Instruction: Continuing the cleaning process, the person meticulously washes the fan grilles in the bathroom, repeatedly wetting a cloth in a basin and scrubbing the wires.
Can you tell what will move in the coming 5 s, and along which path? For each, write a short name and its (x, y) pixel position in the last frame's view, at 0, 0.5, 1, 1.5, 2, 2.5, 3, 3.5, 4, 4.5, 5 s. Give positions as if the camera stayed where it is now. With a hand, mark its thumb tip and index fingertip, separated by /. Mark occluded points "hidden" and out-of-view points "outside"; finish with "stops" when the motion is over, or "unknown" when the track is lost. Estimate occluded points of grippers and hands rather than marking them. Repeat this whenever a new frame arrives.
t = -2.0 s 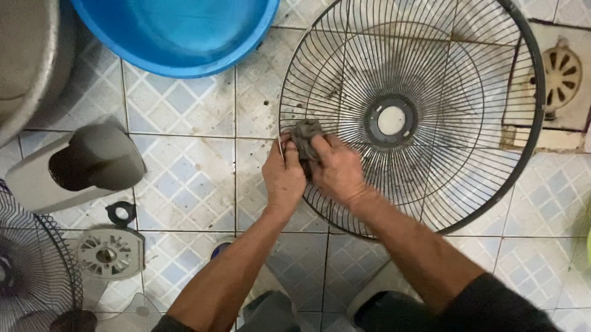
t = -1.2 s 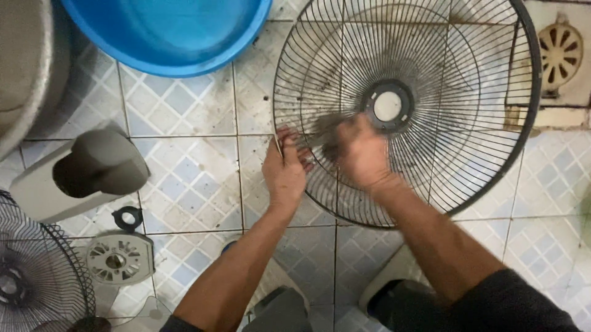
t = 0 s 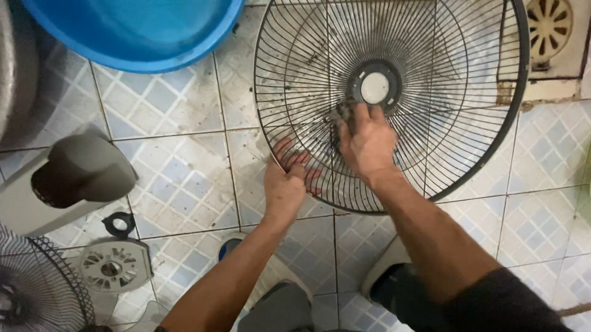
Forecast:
dirty gray cleaning cloth: (346, 123) (316, 149) (330, 130) (352, 124) (317, 147) (321, 138) (341, 113) (303, 161) (336, 134) (328, 130) (296, 141)
left hand: (298, 164)/(288, 140) (294, 166)/(290, 139) (300, 165)/(297, 141) (287, 163)/(285, 138) (288, 160)/(284, 138) (285, 165)/(284, 146) (292, 165)/(288, 141) (283, 156)/(280, 133) (289, 153)/(288, 140) (294, 166)/(297, 149) (286, 166)/(291, 152)
right hand: (342, 128)/(355, 116) (313, 153)/(313, 146) (334, 135)/(333, 130) (350, 140)/(357, 124) (320, 158)/(323, 149) (325, 147)/(329, 140) (341, 128)/(345, 116) (305, 172)/(304, 163) (335, 156)/(350, 118) (320, 144)/(321, 135) (301, 161)/(301, 146)

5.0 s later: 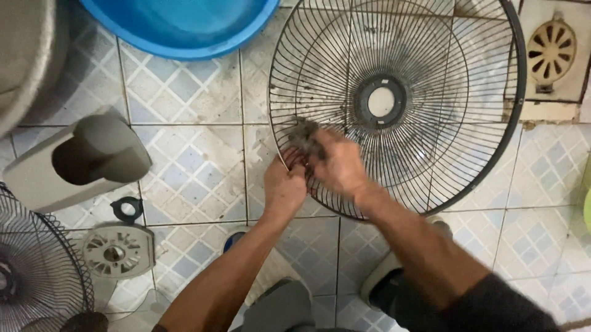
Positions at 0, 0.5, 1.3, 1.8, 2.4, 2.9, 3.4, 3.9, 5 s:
round black wire fan grille with white hub cap: (386, 100) (381, 98) (376, 97) (386, 99) (375, 96) (372, 101) (375, 100) (376, 98) (387, 98)
dirty gray cleaning cloth: (306, 138) (335, 111) (349, 134) (361, 108) (344, 108) (383, 135) (405, 143) (348, 151) (353, 148)
left hand: (297, 161)/(300, 149) (296, 164)/(298, 153) (291, 159)/(291, 147) (298, 170)/(299, 155) (279, 151)/(279, 138) (288, 143)/(266, 140) (300, 171)/(296, 157) (305, 161)/(303, 153) (297, 153)/(295, 138)
right hand: (310, 159)/(311, 143) (347, 127)/(353, 115) (359, 133)/(361, 129) (361, 115)/(368, 92) (350, 120)/(358, 109) (382, 177)/(388, 136) (414, 150)/(419, 140) (357, 163)/(354, 152) (361, 174)/(361, 149)

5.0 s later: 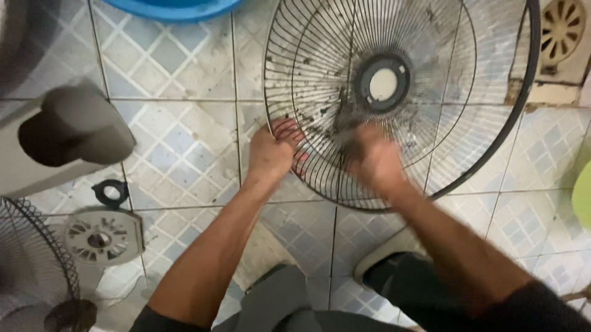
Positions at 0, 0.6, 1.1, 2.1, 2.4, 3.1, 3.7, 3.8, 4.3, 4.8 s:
round black wire fan grille with white hub cap: (389, 83) (383, 74) (385, 78) (381, 85) (384, 86) (382, 88) (386, 89) (389, 86) (384, 91) (380, 93)
dirty gray cleaning cloth: (349, 135) (310, 135) (324, 117) (369, 109) (326, 149) (355, 125) (364, 129) (362, 133) (328, 145) (339, 135)
left hand: (293, 139)/(290, 123) (286, 142)/(290, 135) (296, 151)/(301, 137) (295, 134)/(282, 133) (306, 164)/(302, 155) (294, 158)/(296, 144) (304, 147)/(284, 138) (316, 160)/(306, 150) (304, 164)/(301, 151) (298, 171)/(295, 152)
right hand: (357, 162)/(357, 136) (314, 152)/(308, 132) (333, 122)/(331, 115) (367, 127)/(371, 103) (330, 169)/(329, 155) (356, 146)/(354, 141) (360, 155)/(375, 124) (357, 149)/(368, 133) (329, 162)/(333, 151) (342, 147)/(340, 136)

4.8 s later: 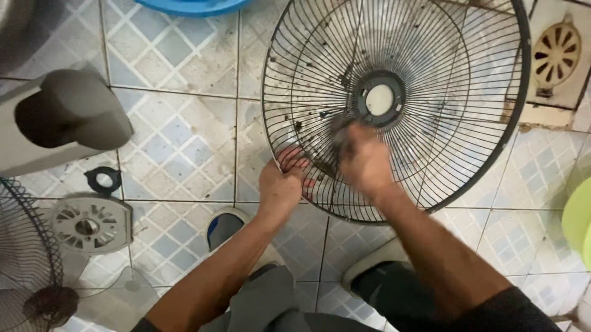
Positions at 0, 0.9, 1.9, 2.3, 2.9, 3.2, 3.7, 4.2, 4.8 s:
round black wire fan grille with white hub cap: (385, 98) (388, 98) (383, 100) (384, 99) (392, 94) (397, 99) (394, 93) stops
dirty gray cleaning cloth: (342, 136) (321, 152) (384, 134) (377, 145) (414, 143) (324, 152) (325, 141) (337, 145) (323, 153)
left hand: (299, 169)/(296, 151) (302, 171)/(301, 144) (295, 170)/(294, 143) (293, 166)/(297, 143) (293, 142)/(295, 126) (293, 129)/(299, 110) (292, 143)/(297, 121) (300, 129)/(298, 118) (303, 161)/(298, 131)
right hand: (344, 149)/(342, 138) (324, 172)/(324, 150) (385, 142)/(391, 128) (377, 148)/(377, 137) (422, 150)/(424, 139) (328, 165)/(327, 155) (325, 144)/(329, 135) (330, 155)/(333, 143) (334, 161)/(329, 148)

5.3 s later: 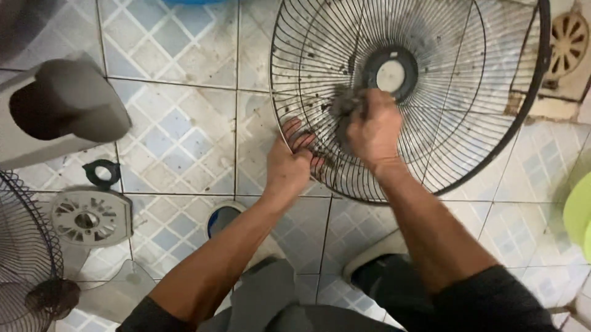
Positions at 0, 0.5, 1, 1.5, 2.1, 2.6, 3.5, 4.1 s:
round black wire fan grille with white hub cap: (396, 76) (395, 82) (394, 82) (394, 85) (401, 97) (389, 74) (392, 80) (387, 74)
dirty gray cleaning cloth: (348, 111) (300, 135) (324, 117) (343, 123) (314, 156) (394, 127) (335, 152) (329, 133)
left hand: (304, 150)/(299, 120) (302, 161)/(301, 128) (302, 162)/(297, 126) (319, 158)/(317, 150) (300, 147)/(296, 134) (314, 151)/(295, 140) (313, 174)/(315, 157) (312, 172)/(316, 159)
right hand: (359, 113)/(359, 100) (298, 152)/(291, 133) (333, 118)/(334, 100) (354, 141)/(355, 118) (318, 168)/(319, 164) (376, 142)/(411, 120) (343, 182)/(334, 126) (330, 145)/(329, 128)

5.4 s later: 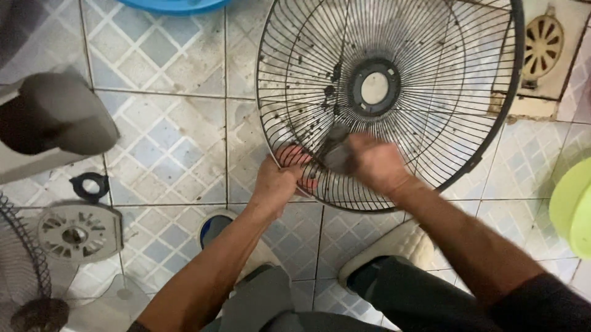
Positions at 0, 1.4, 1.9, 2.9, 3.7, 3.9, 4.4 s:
dirty gray cleaning cloth: (338, 152) (415, 134) (338, 142) (381, 117) (318, 141) (363, 87) (358, 147)
left hand: (304, 170)/(316, 159) (299, 164)/(301, 147) (301, 175)/(302, 156) (304, 179)/(299, 152) (264, 124)/(271, 118) (270, 123)/(260, 116) (270, 130)/(270, 116)
right hand: (352, 155)/(352, 153) (419, 153)/(431, 136) (340, 160)/(347, 141) (368, 135)/(383, 115) (325, 151)/(325, 140) (377, 100)/(381, 84) (369, 153)/(371, 150)

